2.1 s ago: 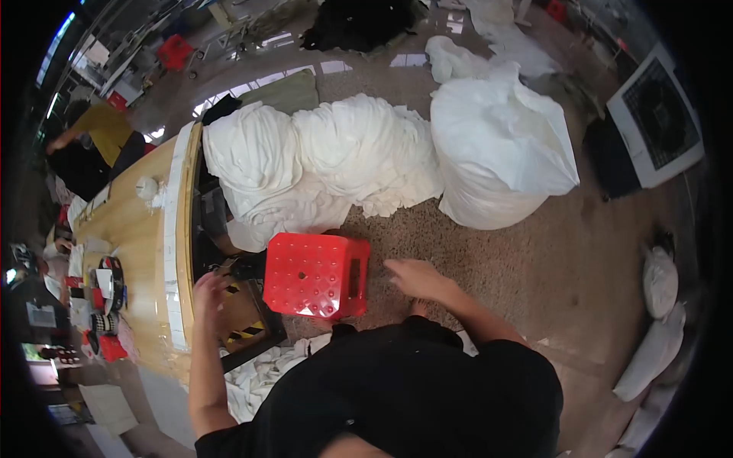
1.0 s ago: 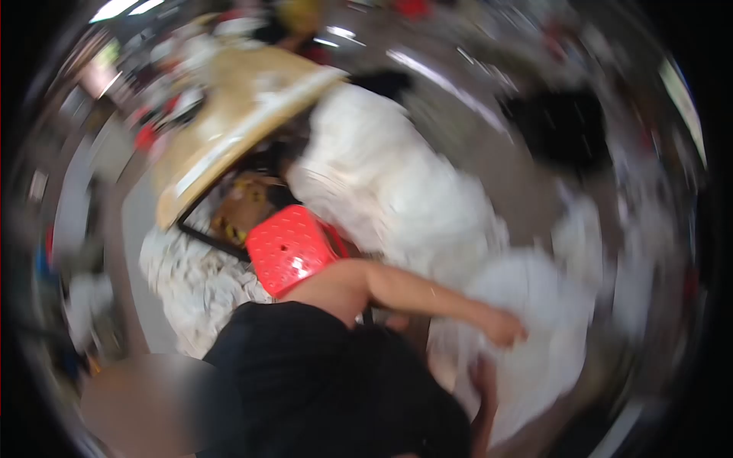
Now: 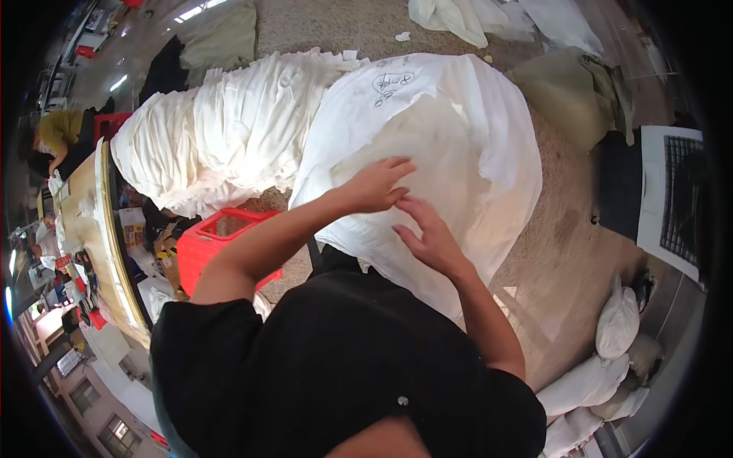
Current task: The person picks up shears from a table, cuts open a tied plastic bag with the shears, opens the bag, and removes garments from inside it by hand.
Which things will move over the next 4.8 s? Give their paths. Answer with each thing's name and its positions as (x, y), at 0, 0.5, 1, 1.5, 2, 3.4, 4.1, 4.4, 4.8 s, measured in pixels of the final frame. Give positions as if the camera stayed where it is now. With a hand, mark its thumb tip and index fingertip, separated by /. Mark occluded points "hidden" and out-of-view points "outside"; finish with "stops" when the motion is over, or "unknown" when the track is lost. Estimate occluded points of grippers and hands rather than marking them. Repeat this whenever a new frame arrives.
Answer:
large white plastic sack: (421, 172) (436, 166) (454, 156) (397, 123) (388, 129) (381, 145) (372, 147) (396, 156) (427, 151)
bunch of cream knit garments: (424, 155) (424, 155) (424, 155) (424, 155) (424, 155) (424, 155) (404, 173) (418, 194) (445, 180)
left hand: (397, 188)/(405, 170) (337, 107)/(334, 99) (388, 98)/(388, 90) (353, 61)/(353, 58) (349, 83)/(350, 77) (329, 177)/(315, 171) (326, 227)/(324, 229) (336, 246)/(334, 247) (327, 225)/(325, 227)
right hand: (413, 232)/(410, 209) (539, 177)/(543, 165) (540, 172)/(548, 160) (532, 117)/(530, 114) (527, 130)/(524, 131) (373, 266)/(379, 251) (429, 208)/(431, 182) (444, 227)/(451, 200) (567, 187)/(560, 174)

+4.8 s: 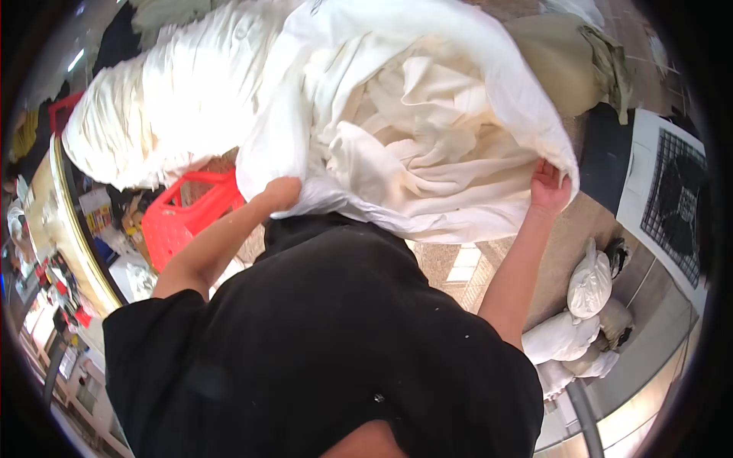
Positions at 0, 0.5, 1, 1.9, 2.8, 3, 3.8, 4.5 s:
large white plastic sack: (407, 120) (391, 98) (388, 93) stops
bunch of cream knit garments: (424, 143) (409, 131) (418, 141) (423, 150) (416, 153) (446, 174) (422, 158) (418, 159)
left hand: (291, 194)/(289, 196) (287, 171)/(281, 172) (340, 151)/(320, 136) (418, 175)/(419, 152) (449, 219)/(466, 197) (425, 235)/(435, 216) (293, 56)/(305, 56) (285, 46)/(288, 42)
right hand: (560, 168)/(554, 154) (424, 139)/(419, 120) (496, 171)/(497, 165) (505, 177)/(508, 171) (492, 197)/(488, 185) (542, 215)/(534, 201) (558, 225)/(550, 213) (556, 228)/(549, 214)

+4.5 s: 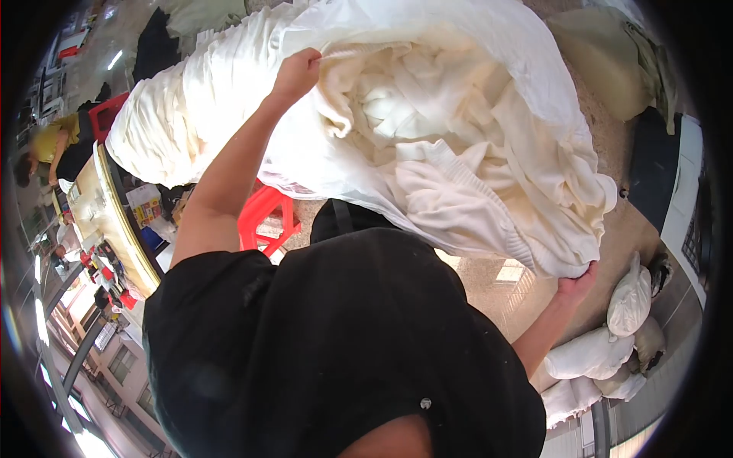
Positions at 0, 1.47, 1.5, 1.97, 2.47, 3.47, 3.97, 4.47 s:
large white plastic sack: (429, 114) (429, 114) (429, 114) (429, 114) (429, 114) hidden hidden (426, 97)
bunch of cream knit garments: (464, 166) (452, 139) (450, 138) (454, 162) (432, 177) hidden hidden (185, 115)
left hand: (316, 62)/(319, 57) (377, 105)/(370, 100) (381, 103)/(371, 100) (276, 34)/(287, 35) (471, 246)/(481, 204) unknown
right hand: (593, 255)/(589, 239) (517, 208)/(513, 191) (515, 208)/(512, 192) (532, 216)/(528, 197) (488, 210)/(488, 199) unknown

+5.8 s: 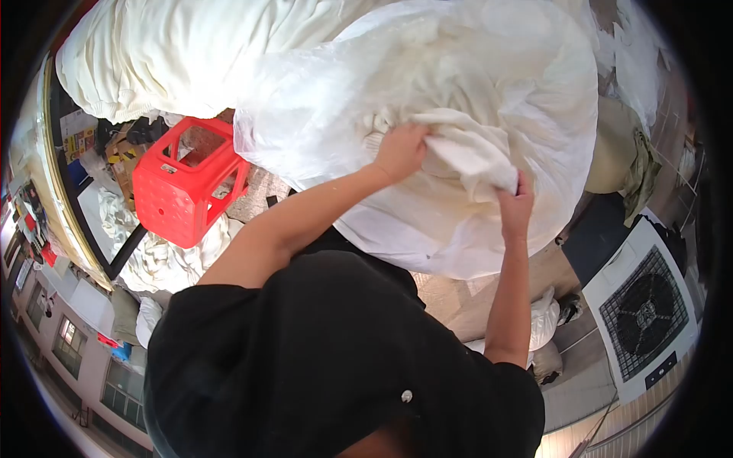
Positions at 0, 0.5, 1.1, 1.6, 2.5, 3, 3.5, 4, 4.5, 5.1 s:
bunch of cream knit garments: (458, 143) (456, 106) (504, 141) (534, 119) (481, 130) (480, 126) (531, 190) (537, 198) (502, 151) (490, 168)
left hand: (426, 139)/(428, 130) (442, 47)/(438, 55) (550, 63)/(546, 65) unknown
right hand: (497, 180)/(505, 165) (475, 173)/(480, 154) (504, 237)/(513, 229) (520, 161)/(539, 147) (515, 182)/(522, 170) (530, 189)/(520, 182) (620, 333)/(627, 331) (628, 267)/(625, 250) (469, 126)/(483, 110) (484, 178)/(498, 172)

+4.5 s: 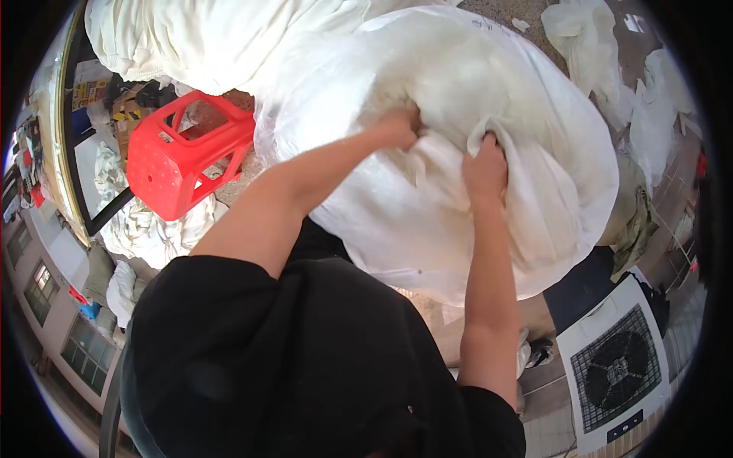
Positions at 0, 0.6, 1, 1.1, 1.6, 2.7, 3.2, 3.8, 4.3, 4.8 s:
bunch of cream knit garments: (498, 183) (485, 200) (487, 186) (488, 186) (489, 180) (481, 158) (476, 154) (468, 154) (471, 156) (465, 155)
left hand: (417, 144)/(422, 115) (415, 175)/(424, 163) (393, 93)/(399, 100) (402, 102)/(404, 111) (458, 128)/(455, 114) (412, 138)/(401, 140) (414, 133)/(400, 128) (490, 198)/(491, 192) (384, 129)/(381, 121) (421, 166)/(421, 162)
right hand: (469, 152)/(487, 138) (475, 208)/(491, 205) (477, 196)/(496, 191) (477, 198)/(496, 193) (484, 199)/(501, 185) (510, 146)/(512, 136) (500, 146)/(502, 138) (478, 157)/(479, 145) (481, 163)/(482, 151) (483, 176)/(484, 162)

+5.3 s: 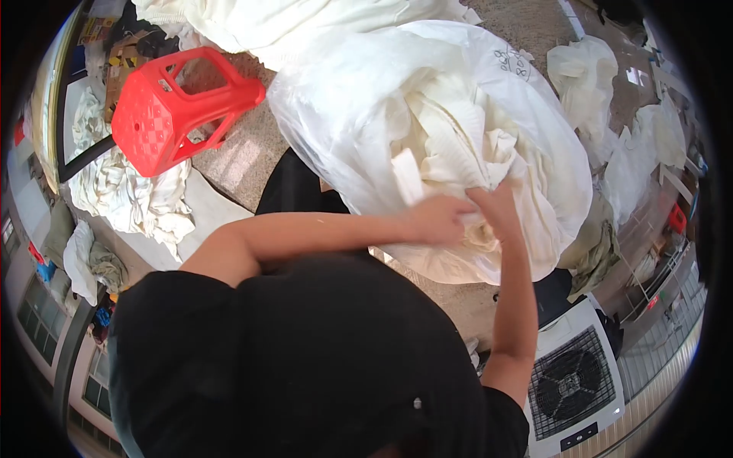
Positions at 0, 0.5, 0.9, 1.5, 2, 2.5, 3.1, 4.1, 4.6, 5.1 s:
large white plastic sack: (435, 149) (435, 149) (435, 149) (435, 149) (435, 149) (435, 149) (435, 149) (435, 149) (464, 139) (455, 132)
bunch of cream knit garments: (464, 160) (471, 188) (475, 173) outside hidden outside outside outside outside hidden
cream knit garment: hidden hidden hidden (445, 85) (445, 85) (428, 60) (474, 60) outside outside outside
left hand: (459, 222)/(466, 195) (461, 271)/(434, 189) (469, 193)/(468, 199) unknown
right hand: (470, 190)/(475, 176) (415, 286)/(427, 281) (423, 329)/(442, 319) unknown

